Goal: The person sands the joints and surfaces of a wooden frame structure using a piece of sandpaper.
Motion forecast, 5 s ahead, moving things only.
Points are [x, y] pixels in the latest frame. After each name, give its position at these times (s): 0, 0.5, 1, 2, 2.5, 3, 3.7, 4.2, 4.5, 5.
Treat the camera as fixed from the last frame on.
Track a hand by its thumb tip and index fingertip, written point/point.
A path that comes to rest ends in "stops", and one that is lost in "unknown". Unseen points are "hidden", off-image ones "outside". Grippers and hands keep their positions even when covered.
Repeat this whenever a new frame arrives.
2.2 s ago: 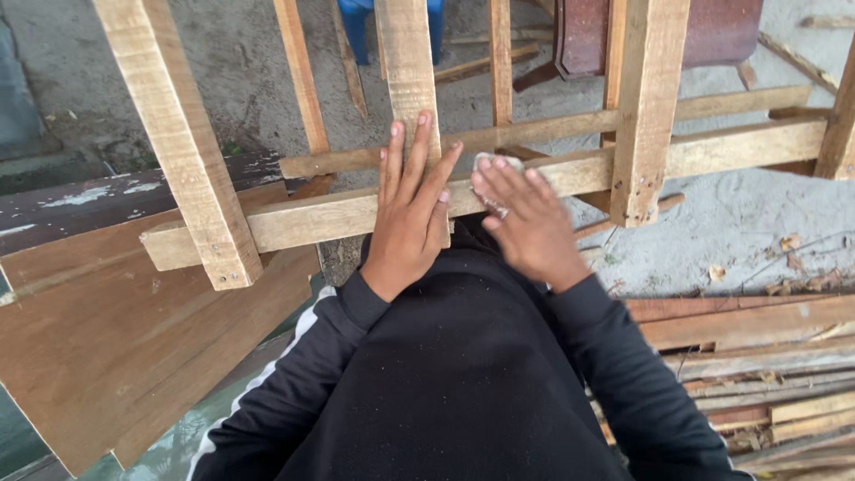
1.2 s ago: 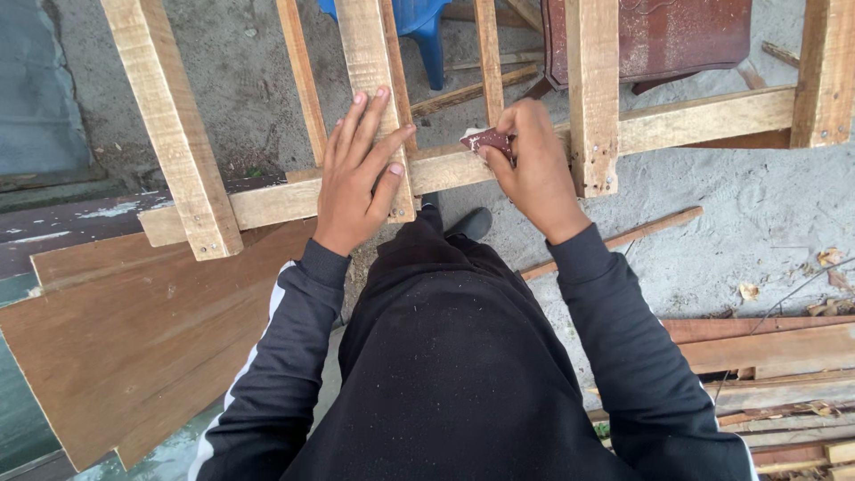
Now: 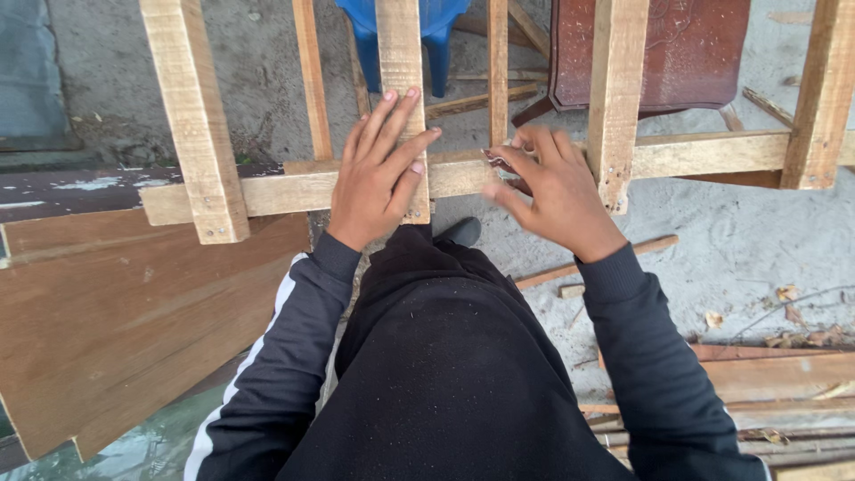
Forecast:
folded piece of reddish sandpaper: [501, 162] [507, 162] [466, 179] [390, 209] [406, 208] [407, 213] [420, 208] [383, 223] stops
left hand: [419, 162]/[439, 136] [296, 186]/[306, 165] [274, 183]/[284, 172] [283, 175]/[292, 176] [285, 180]/[294, 181] [285, 184]/[297, 186] stops
right hand: [497, 188]/[504, 155] [483, 178]/[485, 161] [489, 160]/[491, 151] [391, 202]/[400, 203] [392, 210]/[418, 204] [382, 220]/[411, 208] [429, 212]/[423, 208] [408, 208]/[400, 211] [387, 214]/[391, 208] [395, 212]/[384, 219]

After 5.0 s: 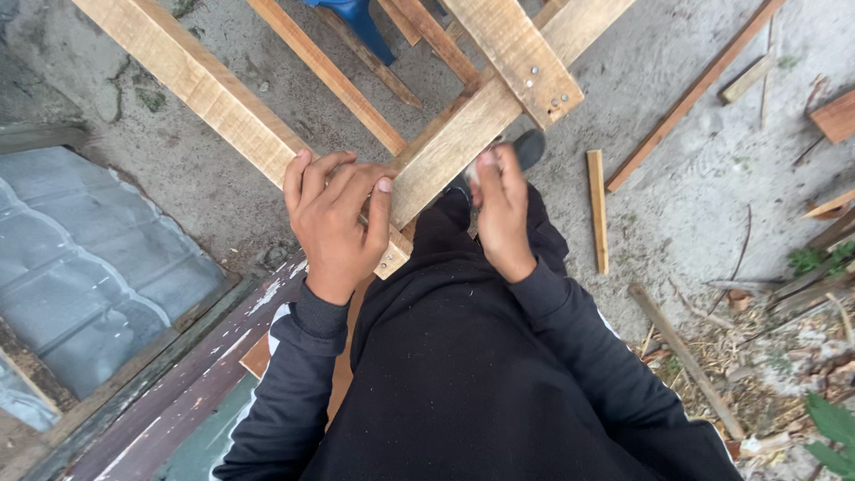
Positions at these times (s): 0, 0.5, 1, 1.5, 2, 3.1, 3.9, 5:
folded piece of reddish sandpaper: [473, 174] [459, 211] [472, 179] [486, 140] [548, 71] [559, 25] [514, 66] outside
left hand: [383, 178]/[390, 176] [387, 187]/[391, 186] [381, 181]/[389, 179] [386, 176]/[393, 177] [391, 163]/[394, 160] [493, 74]/[482, 40] [493, 71]/[483, 40] [501, 34]/[517, 8]
right hand: [483, 159]/[474, 173] [464, 206]/[458, 213] [473, 170]/[462, 181] [483, 143]/[485, 152] [547, 49]/[562, 67] [531, 39]/[514, 38] [540, 51]/[550, 61] outside

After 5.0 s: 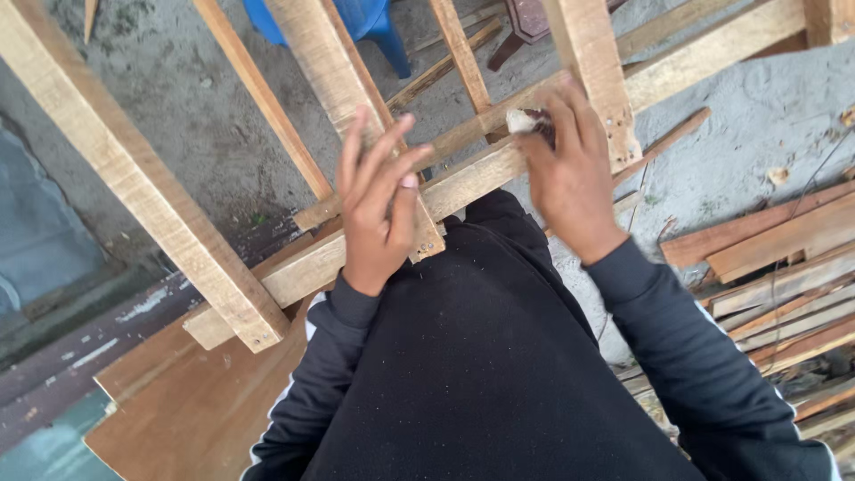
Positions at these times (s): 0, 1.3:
folded piece of reddish sandpaper: [529, 123] [559, 170]
left hand: [408, 173]/[428, 153] [461, 179]/[476, 174]
right hand: [533, 146]/[536, 143] [538, 181]/[548, 174]

